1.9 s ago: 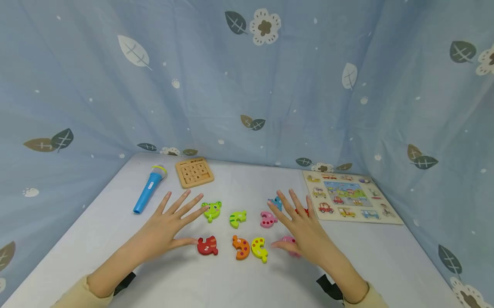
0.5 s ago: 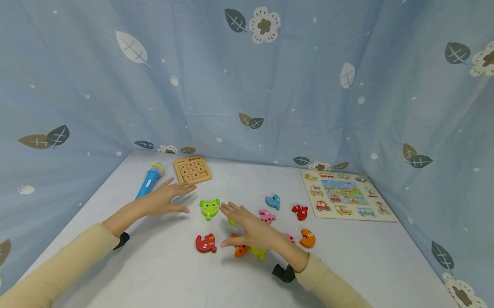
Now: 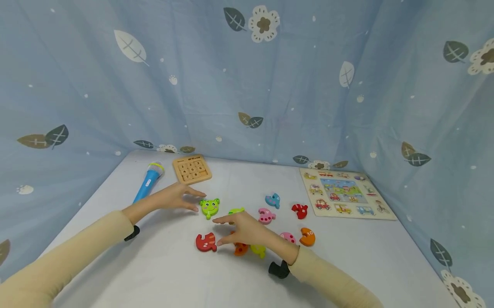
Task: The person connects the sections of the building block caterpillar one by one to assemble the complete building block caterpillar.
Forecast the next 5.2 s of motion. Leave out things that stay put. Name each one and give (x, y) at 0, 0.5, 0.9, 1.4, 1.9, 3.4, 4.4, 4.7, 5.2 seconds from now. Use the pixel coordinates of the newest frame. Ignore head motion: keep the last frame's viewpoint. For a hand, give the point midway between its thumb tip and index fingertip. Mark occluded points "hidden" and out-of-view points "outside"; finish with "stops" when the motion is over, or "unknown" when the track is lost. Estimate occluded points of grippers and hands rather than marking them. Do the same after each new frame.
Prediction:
red caterpillar segment: (205, 243) (204, 243) (204, 243) (208, 241) (214, 228) (208, 221) stops
right hand: (212, 236) (206, 244) (204, 247) (208, 244) (213, 231) (207, 221) stops

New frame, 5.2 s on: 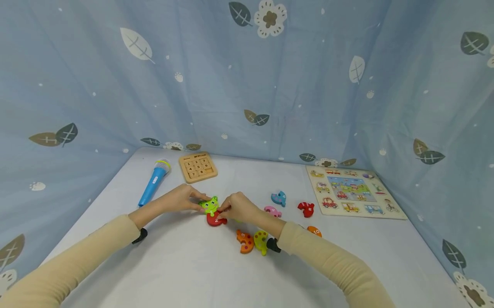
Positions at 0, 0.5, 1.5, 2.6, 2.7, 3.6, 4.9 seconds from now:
orange dotted caterpillar segment: (246, 242) (246, 242) (246, 242) (246, 242) (246, 241) (233, 228) (227, 222)
right hand: (215, 217) (213, 220) (214, 221) (240, 246) (240, 246) (227, 231) (221, 228)

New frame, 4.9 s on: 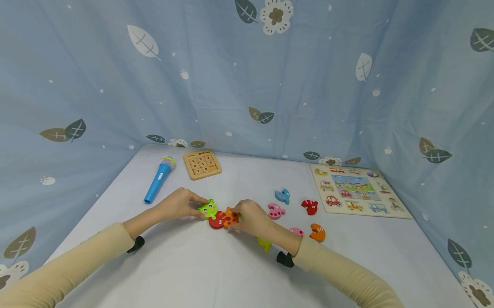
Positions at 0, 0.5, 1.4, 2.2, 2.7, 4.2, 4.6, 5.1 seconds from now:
orange dotted caterpillar segment: (231, 218) (230, 220) (228, 222) (227, 228) stops
pink dotted caterpillar segment: (276, 211) (276, 211) (276, 211) (276, 211) (275, 211) (240, 203) (234, 208) (232, 213)
right hand: (226, 224) (225, 226) (228, 225) (266, 211) (270, 213) (234, 207) (228, 213) (227, 217)

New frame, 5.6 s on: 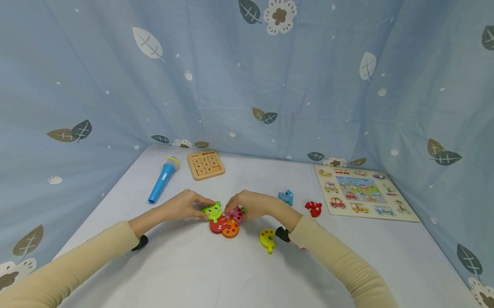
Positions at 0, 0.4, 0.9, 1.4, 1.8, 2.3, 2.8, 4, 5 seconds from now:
green striped caterpillar segment: (247, 213) (247, 213) (247, 213) (247, 213) (247, 213) (248, 212) (252, 214) (247, 208) (235, 205)
right hand: (229, 220) (226, 223) (226, 223) (231, 214) (245, 209) (247, 213) (251, 217) (244, 211) (231, 210)

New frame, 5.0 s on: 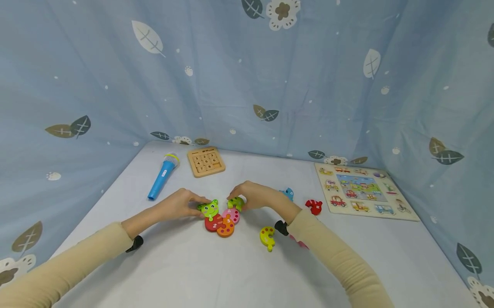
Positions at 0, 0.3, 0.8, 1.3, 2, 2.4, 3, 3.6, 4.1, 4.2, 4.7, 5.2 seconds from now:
right hand: (231, 208) (232, 208) (232, 210) (232, 210) (233, 210) (236, 209) (255, 209) (286, 194) (288, 198) (287, 197) (284, 197) (281, 196)

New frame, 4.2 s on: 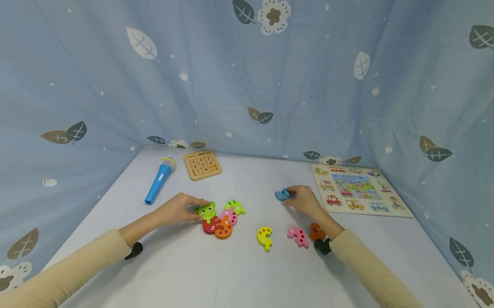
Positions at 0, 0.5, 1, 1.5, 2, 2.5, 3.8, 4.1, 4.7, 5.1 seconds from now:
blue caterpillar segment: (282, 195) (282, 194) (280, 194) (269, 199) (257, 205) (251, 208) (248, 210) stops
right hand: (283, 198) (280, 198) (277, 196) (265, 201) (253, 208) (245, 210) (242, 214) (243, 214) (244, 216) (252, 216)

